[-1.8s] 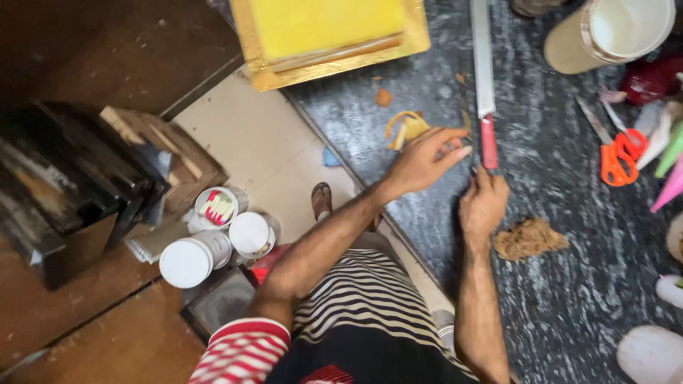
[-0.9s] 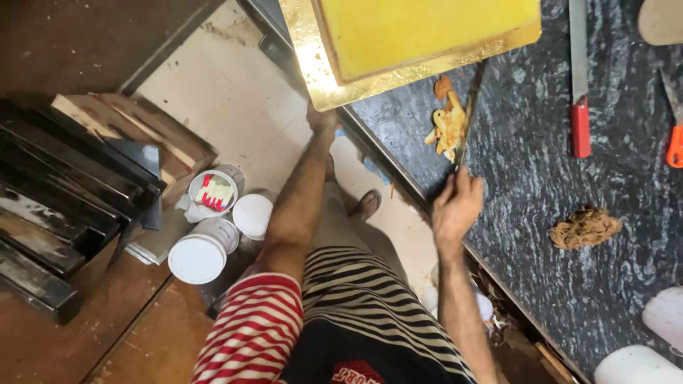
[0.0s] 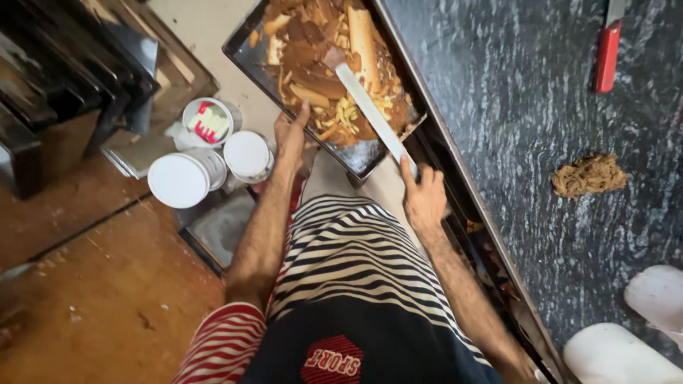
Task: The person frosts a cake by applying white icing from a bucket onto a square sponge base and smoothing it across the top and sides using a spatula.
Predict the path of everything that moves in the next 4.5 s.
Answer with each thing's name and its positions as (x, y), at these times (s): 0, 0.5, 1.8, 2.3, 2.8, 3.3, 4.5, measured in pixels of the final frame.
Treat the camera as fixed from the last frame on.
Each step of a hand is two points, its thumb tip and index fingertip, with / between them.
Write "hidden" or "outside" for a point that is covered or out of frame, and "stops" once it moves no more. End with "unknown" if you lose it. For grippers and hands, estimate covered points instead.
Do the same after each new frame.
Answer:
square yellow cake on gold board: outside outside outside outside outside outside (625, 73)
long knife with dark wooden handle: (376, 119) (438, 201) outside stops
black metal tray of cake scraps: (326, 80) (327, 100) hidden hidden hidden hidden hidden
small pile of yellow cake trimmings: (341, 115) (351, 131) hidden hidden hidden hidden hidden
crumpled brown rag: (588, 176) (588, 176) (588, 176) (634, 111) (616, 99) (533, 152) (570, 193)
left hand: (307, 105)/(309, 102) (304, 128)/(303, 124) (352, 43)/(352, 45) outside outside outside (545, 34)/(553, 9)
right hand: (413, 185)/(403, 158) (456, 224)/(452, 207) (668, 107)/outside (599, 103)/(614, 94) (613, 92)/(618, 104) (534, 163)/(533, 163) outside

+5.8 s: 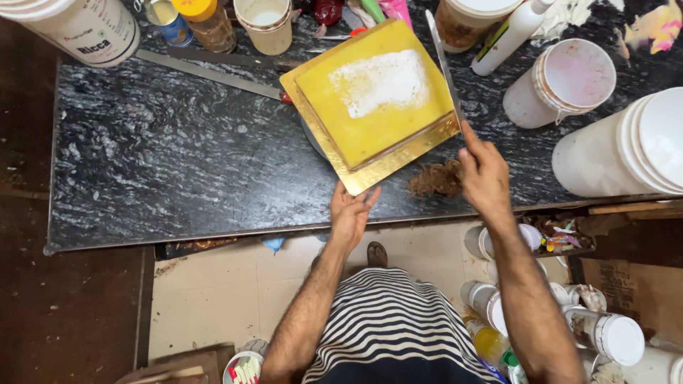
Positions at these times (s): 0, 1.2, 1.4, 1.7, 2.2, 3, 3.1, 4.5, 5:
square yellow cake on gold board: (372, 99) (371, 105) (371, 105) (371, 105) (371, 105) (371, 105) (371, 105) (356, 108) (352, 125)
crumpled brown rag: (435, 178) (411, 218) (407, 225) (305, 237) (306, 244) (334, 217) (328, 219) (217, 178) (217, 178)
icing spatula with blue handle: (448, 80) (363, 130) (375, 130) (352, 197) (380, 127) (307, 191) (296, 192) (522, 165) (415, 105)
left hand: (367, 206)/(351, 169) (437, 183)/(438, 172) (407, 205)/(408, 201) (297, 240)/(306, 209) (287, 228)/(306, 213) (358, 218)/(342, 195) (343, 204)/(333, 193) (262, 150)/(261, 149) (248, 142)/(255, 143)
right hand: (459, 152)/(464, 121) (408, 182)/(396, 156) (416, 185)/(400, 159) (393, 237)/(378, 217) (409, 189)/(407, 163) (367, 247)/(362, 214) (360, 244)/(358, 235) (484, 202)/(482, 190) (431, 123)/(404, 130)

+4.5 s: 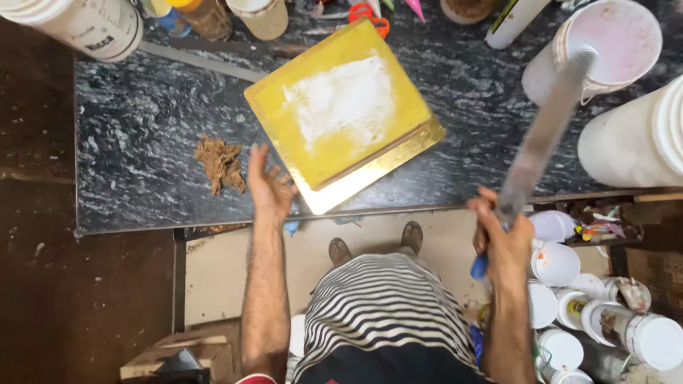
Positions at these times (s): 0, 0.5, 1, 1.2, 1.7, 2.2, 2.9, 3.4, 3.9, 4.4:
square yellow cake on gold board: (341, 110) (334, 129) (333, 125) (331, 121) (345, 130) (374, 141) stops
icing spatula with blue handle: (530, 165) (414, 100) (414, 94) (414, 106) (485, 186) (565, 283) outside outside (575, 207) (589, 189)
large white icing bucket: (637, 139) (637, 139) (637, 139) (637, 139) (637, 139) (637, 139) (596, 157) (526, 154) (512, 152) (501, 148)
left hand: (257, 154)/(265, 150) (244, 147)/(259, 145) (258, 141)/(273, 136) (245, 131)/(263, 129) (254, 205)/(284, 185) (561, 130)/(540, 125) (635, 124)/(596, 125) (632, 170)/(602, 140) (594, 166)/(551, 142) (581, 162)/(539, 143)
right hand: (484, 207)/(485, 193) (429, 120)/(405, 126) (429, 105)/(406, 114) (427, 126)/(405, 131) (475, 217)/(471, 220) (552, 320)/(569, 303) (651, 361)/(645, 352) (671, 255)/outside (569, 212)/(574, 178) (570, 195)/(576, 165)

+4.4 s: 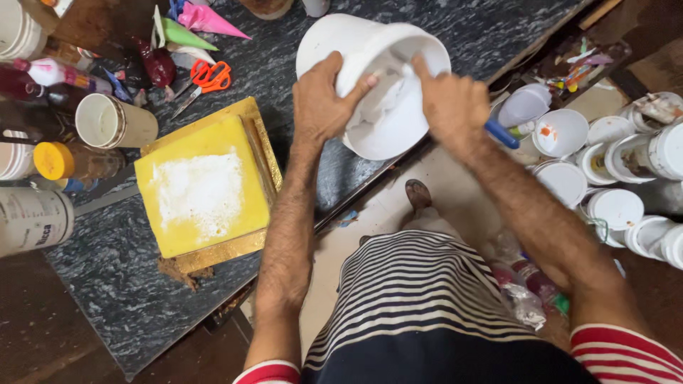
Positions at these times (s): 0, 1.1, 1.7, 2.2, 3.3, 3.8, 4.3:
icing spatula with blue handle: (438, 87) (406, 148) (443, 101) (423, 114) (445, 129) (422, 185) (228, 123)
large white icing bucket: (374, 85) (378, 79) (371, 76) (343, 59) (328, 77) (303, 67) (282, 117)
left hand: (382, 81)/(348, 83) (388, 83)/(351, 65) (379, 102)/(343, 109) (367, 98)/(333, 112) (388, 111)/(350, 102) (316, 82)/(320, 105) (304, 219)/(300, 209)
right hand: (423, 105)/(413, 72) (389, 127)/(367, 100) (410, 144)/(397, 115) (421, 136)/(419, 112) (490, 165)/(467, 139) (440, 202)/(431, 185) (284, 175)/(251, 158)

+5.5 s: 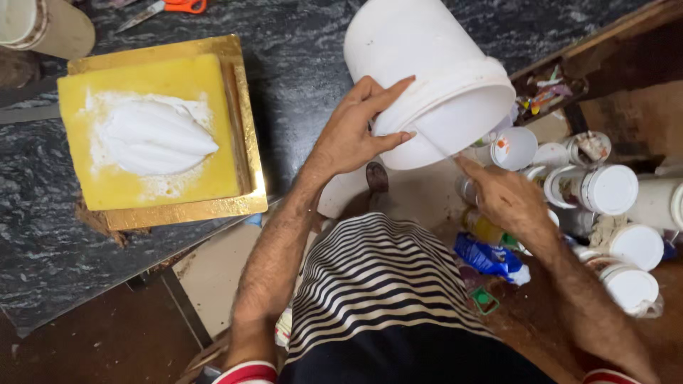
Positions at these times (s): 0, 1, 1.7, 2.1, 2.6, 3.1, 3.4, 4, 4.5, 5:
square yellow cake on gold board: (158, 133) (179, 134) (162, 136) (161, 134) (151, 140) (158, 136) (161, 136) (156, 147) stops
icing spatula with blue handle: (443, 147) (251, 118) (244, 118) (248, 124) (223, 151) (218, 166) (223, 93) (220, 111) (238, 110) (224, 168)
large white icing bucket: (429, 80) (263, 111) stops
left hand: (412, 141)/(414, 80) (235, 219)/(210, 196) (129, 231)/(165, 195) (183, 246)/(212, 203) (100, 242)/(135, 194) (144, 232)/(176, 184) (169, 268)/(199, 214) (141, 254)/(165, 210) (182, 250)/(207, 201) (145, 259)/(179, 202)
right hand: (481, 186)/(460, 154) (288, 141)/(248, 124) (280, 149)/(247, 130) (286, 148)/(248, 135) (273, 185)/(248, 164) (276, 178)/(242, 166) (284, 128)/(253, 110) (270, 139)/(237, 123) (287, 141)/(248, 128) (282, 186)/(254, 172)

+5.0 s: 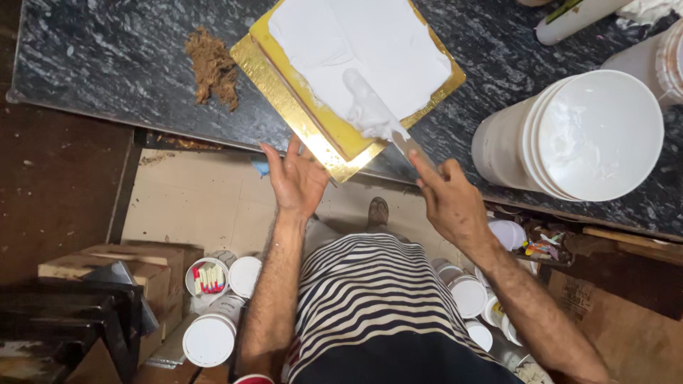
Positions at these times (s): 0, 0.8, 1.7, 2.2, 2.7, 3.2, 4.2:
square yellow cake on gold board: (350, 69) (345, 60) (348, 69) (345, 70) (346, 71) (342, 67) (345, 50)
icing spatula with blue handle: (393, 130) (468, 102) (440, 103) (461, 91) (378, 142) (417, 127) (417, 71)
left hand: (259, 147)/(307, 120) (250, 160)/(307, 134) (263, 140)/(307, 125) (287, 159)/(339, 144) (265, 146)/(319, 124) (296, 154)/(336, 130) (252, 126)/(298, 110)
right hand: (426, 182)/(418, 154) (480, 165)/(483, 135) (452, 153)/(437, 122) (470, 147)/(463, 115) (412, 192)/(402, 163) (449, 173)/(428, 145) (438, 127)/(432, 93)

